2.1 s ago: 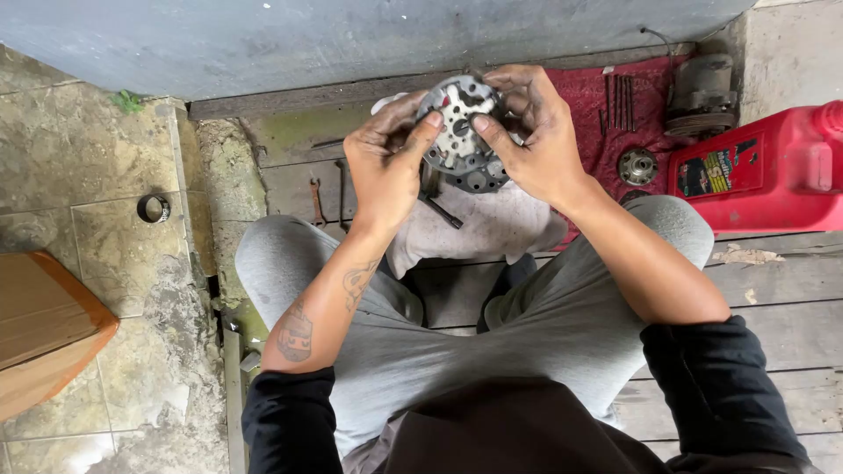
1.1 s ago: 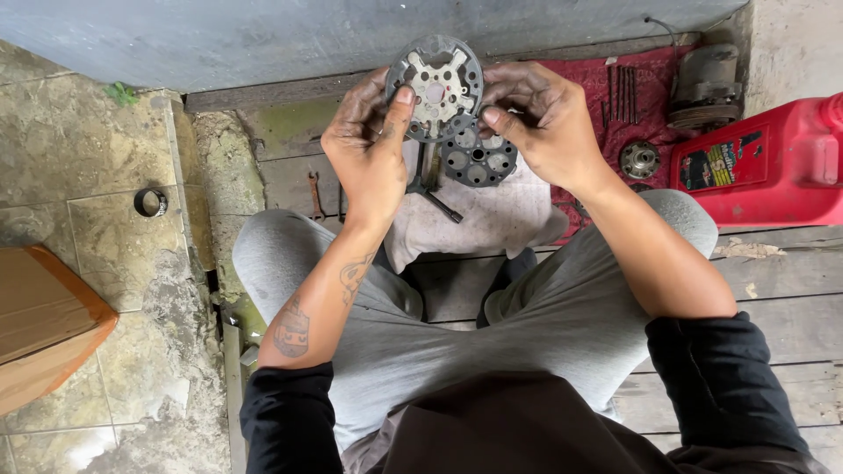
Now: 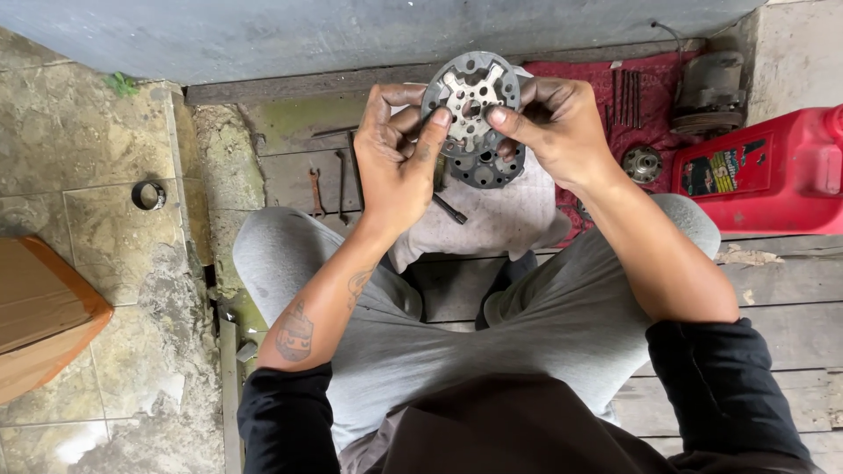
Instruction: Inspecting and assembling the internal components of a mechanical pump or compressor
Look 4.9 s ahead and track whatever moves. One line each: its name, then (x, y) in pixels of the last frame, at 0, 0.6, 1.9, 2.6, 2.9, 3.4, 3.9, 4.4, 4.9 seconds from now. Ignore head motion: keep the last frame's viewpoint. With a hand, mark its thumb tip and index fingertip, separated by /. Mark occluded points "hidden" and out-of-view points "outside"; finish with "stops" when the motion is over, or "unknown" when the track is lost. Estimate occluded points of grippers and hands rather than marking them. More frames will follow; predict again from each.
round perforated metal valve plate: (472, 105) (470, 109) (458, 85) (442, 78) (447, 83) (459, 93) (464, 102) (461, 95) (474, 101)
left hand: (447, 119)/(426, 97) (451, 124)/(431, 113) (434, 118)/(412, 109) (421, 110)/(399, 106) (429, 115)/(407, 109) (445, 125)/(424, 115) (445, 123)/(426, 115) (437, 118)/(419, 109) (455, 131)/(435, 123)
right hand: (494, 118)/(504, 119) (493, 123)/(503, 125) (470, 122)/(491, 80) (468, 129)/(472, 115) (472, 126)/(500, 99) (473, 128)/(493, 95) (466, 144)/(484, 103) (465, 136)/(504, 93) (466, 134)/(498, 106)

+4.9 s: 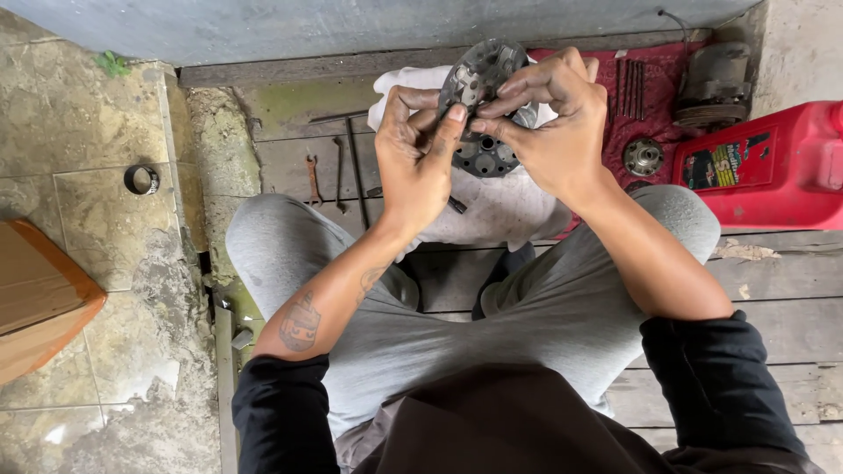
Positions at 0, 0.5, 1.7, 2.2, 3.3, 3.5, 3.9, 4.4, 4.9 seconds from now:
round perforated metal valve plate: (481, 87) (475, 84) (484, 101) (487, 106) (502, 118) (498, 120) (490, 115) (484, 114) (494, 130)
left hand: (461, 118)/(440, 109) (446, 103)/(427, 88) (463, 116)/(444, 99) (465, 120)/(447, 103) (476, 131)/(466, 112) (472, 129)/(456, 111) (468, 125)/(455, 106) (461, 124)/(448, 109) (470, 136)/(458, 116)
right hand: (471, 121)/(506, 92) (511, 102)/(568, 58) (493, 115)/(500, 65) (504, 104)/(503, 85) (483, 106)/(497, 85) (507, 88)/(497, 76) (484, 94)/(494, 85) (474, 127)/(479, 99) (508, 78)/(523, 71)

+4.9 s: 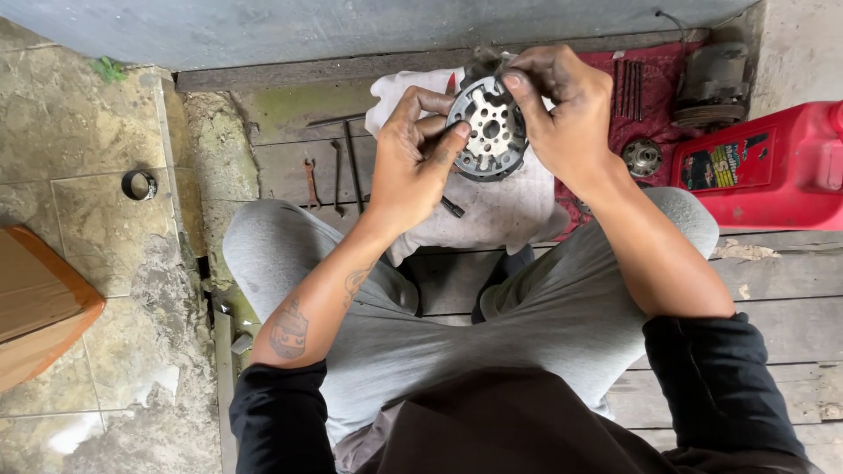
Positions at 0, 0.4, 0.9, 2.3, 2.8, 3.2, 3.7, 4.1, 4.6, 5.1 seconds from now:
round perforated metal valve plate: (490, 128) (491, 125) (497, 137) (478, 134) (478, 137) (457, 109) (481, 80) (473, 90) (479, 98) (499, 112)
left hand: (466, 134)/(453, 114) (471, 136)/(458, 115) (471, 140)/(465, 121) (459, 137)/(452, 122) (456, 135)/(448, 117) (446, 115)/(436, 99) (452, 125)/(468, 119) (458, 125)/(405, 51) (457, 130)/(447, 92) (477, 141)/(473, 105)
right hand: (504, 75)/(518, 68) (499, 83)/(508, 67) (499, 96)/(497, 88) (502, 116)/(495, 72) (492, 105)/(489, 93) (548, 39)/(553, 29) (524, 85)/(533, 52) (512, 87)/(522, 57) (467, 125)/(480, 111) (466, 133)/(487, 119)

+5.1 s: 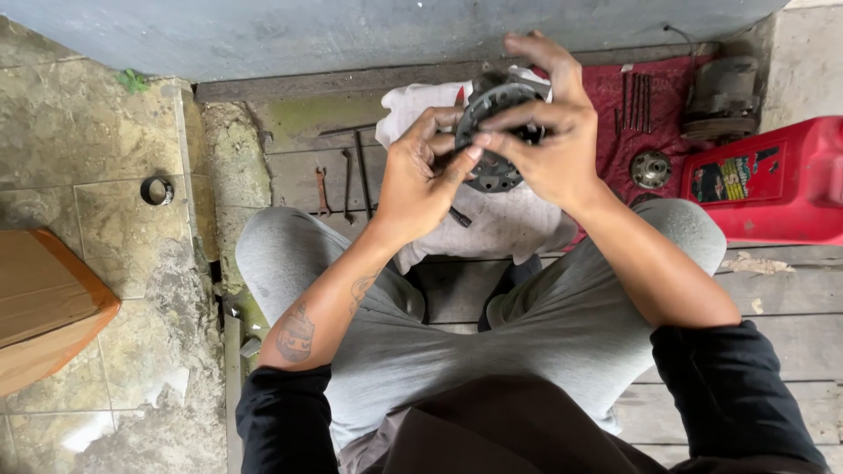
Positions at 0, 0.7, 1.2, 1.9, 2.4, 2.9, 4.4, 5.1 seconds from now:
round perforated metal valve plate: (501, 128) (486, 117) (483, 127) (468, 126) (476, 120) (443, 97) (477, 106) (480, 130)
left hand: (480, 155)/(475, 120) (464, 145)/(449, 111) (468, 137)/(464, 105) (462, 132)/(454, 119) (471, 141)/(468, 101) (438, 124)/(437, 95) (461, 145)/(464, 108) (474, 149)/(481, 119)
right hand: (469, 148)/(489, 134) (562, 79)/(578, 81) (513, 95)/(539, 77) (505, 107)/(507, 89) (496, 115)/(494, 100) (521, 94)/(530, 80) (531, 81)/(542, 78) (586, 56)/(614, 43)

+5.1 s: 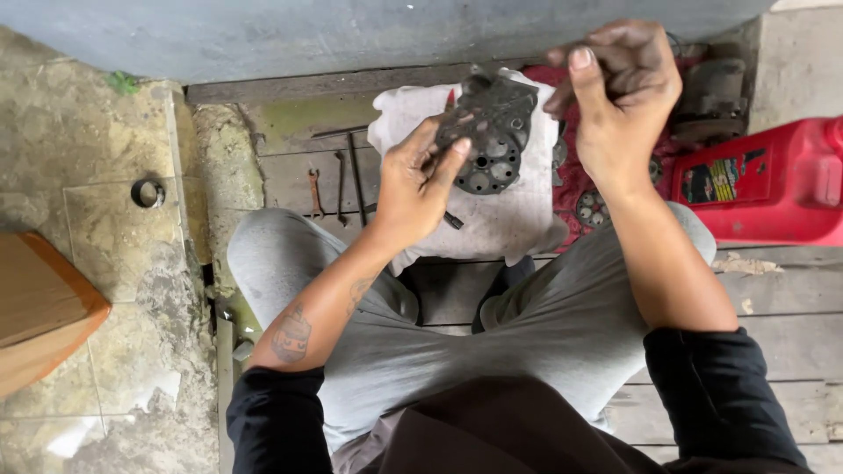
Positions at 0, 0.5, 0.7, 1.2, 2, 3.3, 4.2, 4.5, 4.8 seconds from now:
round perforated metal valve plate: (472, 129) (470, 110) (470, 106) (445, 135) (457, 115) (475, 143) (472, 150) (471, 154) (463, 137)
left hand: (466, 149)/(473, 119) (426, 158)/(456, 120) (453, 141)/(435, 106) (411, 112)/(427, 130) (423, 125)/(422, 86) (440, 151)/(444, 131) (445, 153)/(442, 126) stops
right hand: (576, 55)/(603, 42) (494, 125)/(501, 98) (498, 115)/(504, 102) (479, 131)/(482, 129) (542, 85)/(544, 74) (517, 134)/(517, 142) (513, 151)/(519, 154) (509, 147)/(510, 148) (522, 116)/(532, 152)

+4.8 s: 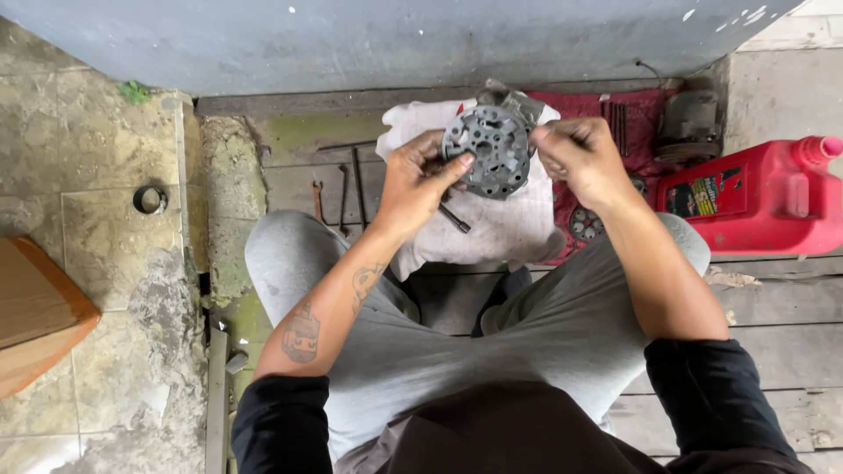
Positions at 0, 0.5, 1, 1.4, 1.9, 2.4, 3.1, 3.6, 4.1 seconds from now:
round perforated metal valve plate: (485, 147) (479, 166) (490, 161) (488, 160) (483, 169) (485, 173) (486, 168) stops
left hand: (472, 161)/(466, 140) (467, 163)/(462, 137) (470, 171)/(463, 133) (450, 155)/(446, 129) (456, 162)/(456, 139) (462, 165)/(465, 146) (463, 153)/(465, 139) (461, 156)/(466, 145) (467, 160)/(468, 136)
right hand: (539, 130)/(547, 163) (516, 174)/(515, 168) (532, 159)/(530, 152) (529, 169)/(529, 159) (521, 166)/(519, 154) (521, 168)/(521, 158) (519, 168)/(522, 161) (513, 179)/(523, 153) (515, 178)/(523, 150)

